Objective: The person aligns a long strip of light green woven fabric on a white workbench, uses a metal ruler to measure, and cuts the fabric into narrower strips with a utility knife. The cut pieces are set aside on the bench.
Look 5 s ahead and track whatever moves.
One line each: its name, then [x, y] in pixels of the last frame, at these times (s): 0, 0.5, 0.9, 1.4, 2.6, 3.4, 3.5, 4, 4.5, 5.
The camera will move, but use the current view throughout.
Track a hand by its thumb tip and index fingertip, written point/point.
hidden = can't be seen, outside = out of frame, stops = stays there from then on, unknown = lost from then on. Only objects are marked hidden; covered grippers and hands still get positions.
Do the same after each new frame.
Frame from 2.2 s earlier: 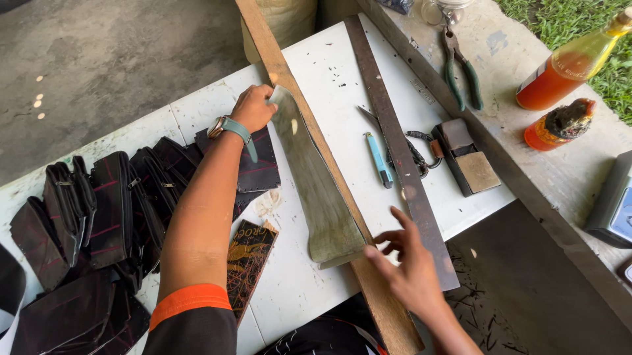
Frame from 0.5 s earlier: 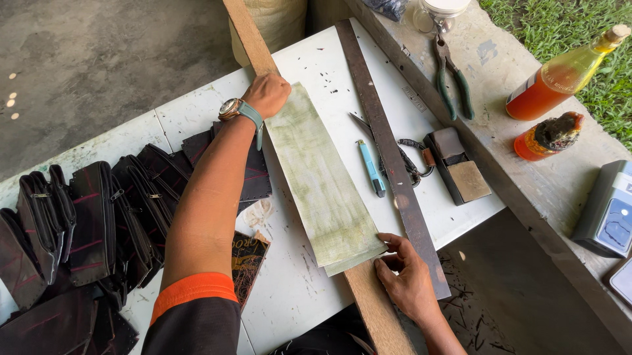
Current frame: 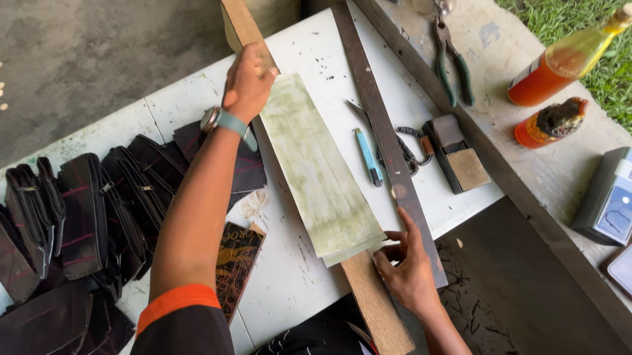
light green woven fabric sheet: [318, 170] [318, 170] [311, 178] [308, 178] [315, 175] stops
long dark metal ruler: [386, 140] [386, 140] [386, 151] [384, 151] [307, 195] [299, 183] stops
left hand: [273, 75]/[258, 49] [306, 197]/[260, 165] [321, 235]/[280, 192] [322, 242]/[288, 201] [295, 192]/[269, 168] [300, 199]/[277, 172] [302, 202]/[278, 172] [307, 205]/[292, 181] [300, 212]/[289, 189] [302, 211]/[289, 186]
right hand: [384, 256]/[403, 214] [395, 263]/[430, 218] [382, 260]/[411, 218] [387, 269]/[415, 226] [367, 337]/[366, 276] [352, 328]/[361, 264] [352, 327]/[362, 264] [354, 328]/[360, 270] [354, 333]/[360, 272] [354, 330]/[356, 273]

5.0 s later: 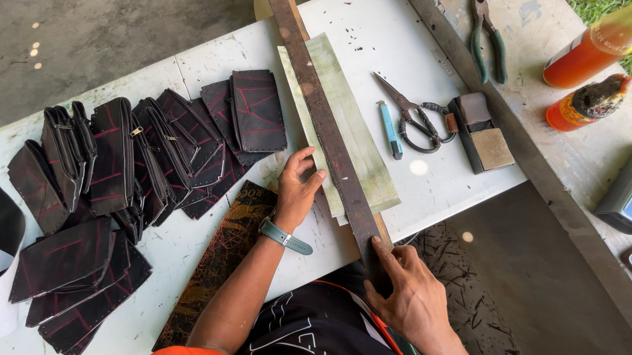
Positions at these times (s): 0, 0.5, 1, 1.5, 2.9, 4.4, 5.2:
long dark metal ruler: [331, 141] [332, 146] [339, 147] [337, 150] [344, 139] [338, 132] [330, 118]
light blue utility knife: [390, 129] [390, 129] [390, 129] [394, 122] [381, 93] [344, 62] [318, 47]
left hand: [324, 174]/[314, 149] [309, 143]/[302, 128] [324, 111]/[310, 65] [324, 118]/[312, 79] [375, 89]/[376, 92] [326, 102]/[309, 58] [322, 107]/[303, 52]
right hand: [368, 286]/[375, 233] [362, 295]/[378, 237] [406, 196]/[426, 161] [402, 128]/[400, 116] [378, 100]/[372, 124] [336, 59]/[348, 73] [314, 49]/[329, 55]

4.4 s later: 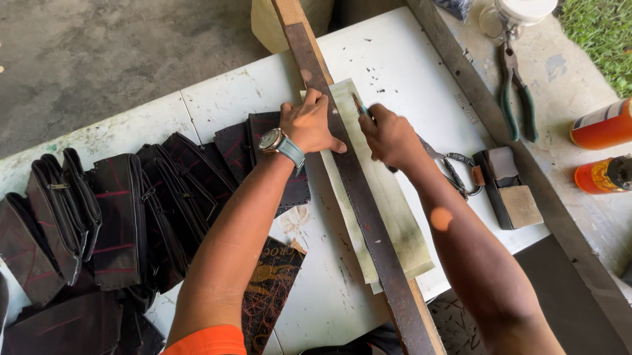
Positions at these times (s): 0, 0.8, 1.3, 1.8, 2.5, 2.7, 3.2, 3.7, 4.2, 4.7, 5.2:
long dark metal ruler: [355, 187] [349, 174] [347, 173] [352, 180] [354, 187] [356, 190] [362, 195] [367, 199] [368, 201] [371, 204] [372, 204]
light blue utility knife: [369, 118] [335, 91] [334, 100] [348, 137] [355, 152] [359, 162] [384, 214] [388, 218] [402, 255] [420, 295] [450, 234]
left hand: [343, 154]/[323, 101] [339, 159]/[317, 94] [339, 159]/[317, 96] [340, 159]/[319, 98] [366, 221]/[345, 154] [366, 222]/[345, 153] [368, 221]/[347, 154] [380, 250]/[380, 184] [380, 251]/[383, 198] stops
right hand: [361, 115]/[370, 126] [330, 92]/[344, 97] [331, 99]/[343, 109] [346, 137]/[358, 144] [355, 157]/[366, 159] [361, 166]/[373, 170] [383, 218]/[397, 225] [389, 223]/[400, 229] [405, 258]/[419, 267] [420, 301]/[436, 308] [454, 244]/[458, 223]

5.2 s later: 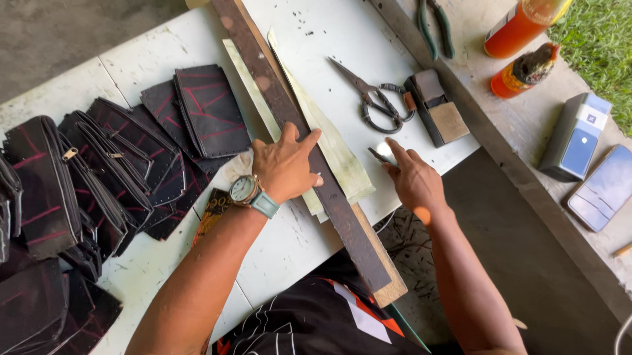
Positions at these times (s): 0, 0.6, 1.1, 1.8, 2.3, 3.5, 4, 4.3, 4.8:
light green woven fabric sheet: [274, 128] [274, 128] [274, 128] [274, 128] [274, 128] [295, 129] [296, 125] [299, 129] [299, 131]
narrow light green fabric strip: [326, 128] [326, 128] [357, 116] stops
long dark metal ruler: [301, 136] [295, 124] [300, 124] [308, 120] [296, 115] [311, 124] [330, 86] [372, 69] [386, 45]
light blue utility knife: [385, 160] [364, 145] stops
left hand: [318, 183]/[316, 132] [319, 184]/[318, 131] [321, 186]/[319, 122] [326, 191]/[318, 149] [292, 142]/[281, 104] [293, 144]/[277, 118] [294, 142]/[276, 117] [294, 142]/[276, 117] [300, 151]/[280, 124]
right hand: [387, 166]/[390, 148] [360, 171]/[380, 143] [413, 155]/[416, 134] [433, 146]/[433, 120] [359, 285]/[371, 216] [394, 243]/[392, 228] [446, 194]/[441, 182] [469, 183]/[440, 180] [437, 152]/[452, 138]

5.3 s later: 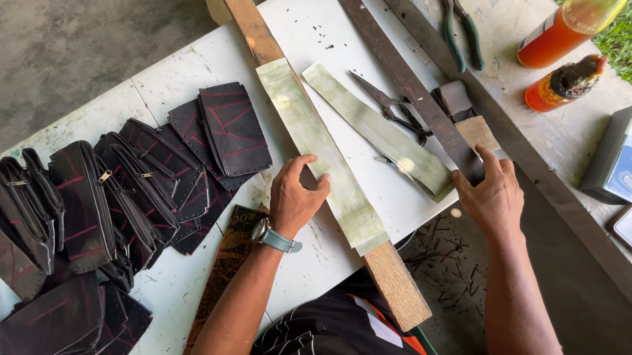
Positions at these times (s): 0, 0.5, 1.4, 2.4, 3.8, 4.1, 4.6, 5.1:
narrow light green fabric strip: [377, 131] [377, 131] [395, 133] [381, 61] [327, 139] [328, 152] [354, 165] [458, 117]
left hand: [327, 177]/[313, 157] [328, 187]/[310, 148] [405, 146]/[411, 115] outside [242, 65]/[219, 28] [229, 98]/[231, 54] [239, 152]/[251, 109] [272, 130]/[273, 113]
right hand: [455, 175]/[482, 146] [455, 181]/[479, 149] [448, 190]/[442, 155] [426, 180]/[437, 138] [413, 212]/[421, 183] [430, 212]/[435, 187] [468, 182]/[469, 174] [522, 103]/[538, 75]

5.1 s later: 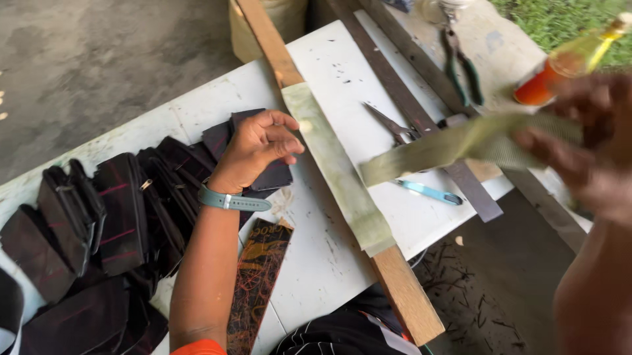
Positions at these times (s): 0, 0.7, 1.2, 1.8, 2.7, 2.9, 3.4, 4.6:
narrow light green fabric strip: [469, 141] [435, 128] [366, 170] [356, 193] [324, 170] [322, 167] stops
left hand: [298, 148]/[299, 133] [325, 98]/[340, 87] [254, 139]/[263, 130] [250, 146]/[247, 134] [292, 92]/[282, 81] [291, 96]/[283, 84] [289, 95]/[281, 85] [288, 100]/[289, 95]
right hand: [526, 131]/[539, 107] [514, 120]/[540, 77] [473, 191]/[481, 172] [458, 231]/[461, 215] [366, 254]/[368, 225] [363, 236]/[364, 214] [359, 227]/[359, 209] [360, 225]/[361, 207]

